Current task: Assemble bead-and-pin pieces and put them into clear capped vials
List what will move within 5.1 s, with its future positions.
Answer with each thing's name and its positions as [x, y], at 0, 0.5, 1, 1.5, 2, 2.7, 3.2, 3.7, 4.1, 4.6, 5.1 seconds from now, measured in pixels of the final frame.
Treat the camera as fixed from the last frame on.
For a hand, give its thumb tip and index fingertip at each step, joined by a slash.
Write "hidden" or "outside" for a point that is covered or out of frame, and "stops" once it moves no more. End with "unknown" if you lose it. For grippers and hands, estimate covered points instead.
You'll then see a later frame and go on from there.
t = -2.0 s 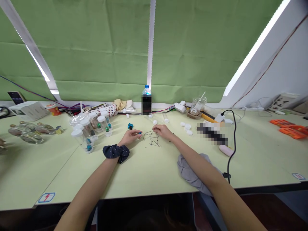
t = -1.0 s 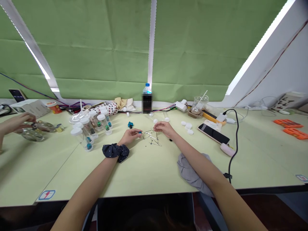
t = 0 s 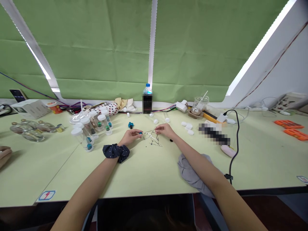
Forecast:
left hand: [142, 136]/[143, 133] [144, 139]/[144, 134] [144, 139]/[145, 135] [144, 137]/[147, 135] [144, 136]/[146, 136] [140, 130]/[141, 130] stops
right hand: [155, 132]/[156, 130] [150, 130]/[149, 130] [150, 131]/[148, 131] [149, 132]/[147, 132] [148, 132]/[147, 130] [151, 144]/[150, 143] [153, 136]/[151, 137] [147, 139]/[148, 138] [148, 136]/[148, 137] [150, 146]/[147, 146] [148, 144]/[146, 145]

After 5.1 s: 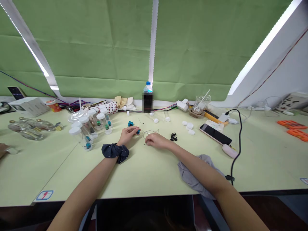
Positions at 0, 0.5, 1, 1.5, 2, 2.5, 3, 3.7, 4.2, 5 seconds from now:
teal bead with metal pin: [138, 132] [138, 132] [138, 132] [138, 132] [140, 132] [143, 135] stops
left hand: [139, 129]/[140, 129] [139, 129]/[140, 129] [139, 129]/[140, 129] [139, 129]/[140, 129] [139, 130]/[141, 129] [142, 133]/[144, 132] [144, 135]/[144, 132] stops
right hand: [148, 144]/[146, 145] [146, 143]/[144, 145] [147, 143]/[143, 145] [146, 142]/[143, 144] [146, 137]/[143, 138] [147, 133]/[144, 134] [148, 132]/[144, 133] [148, 133]/[145, 133] stops

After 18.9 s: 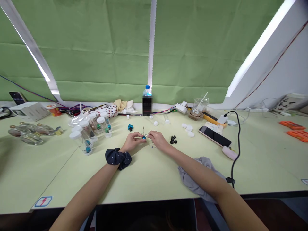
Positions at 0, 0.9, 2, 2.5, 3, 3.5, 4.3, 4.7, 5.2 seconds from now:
teal bead with metal pin: [144, 137] [143, 136] [143, 136] [143, 136] [139, 134] stops
left hand: [145, 141]/[143, 138] [144, 140]/[143, 136] [144, 140]/[145, 135] [144, 139]/[145, 135] [141, 135]/[141, 133] [140, 134]/[139, 132] stops
right hand: [149, 136]/[149, 139] [150, 134]/[148, 137] [150, 136]/[150, 139] [150, 136]/[149, 139] [152, 134]/[151, 136] [152, 139]/[151, 140] [171, 140]/[170, 136] [173, 138]/[169, 136] [164, 134]/[163, 135]

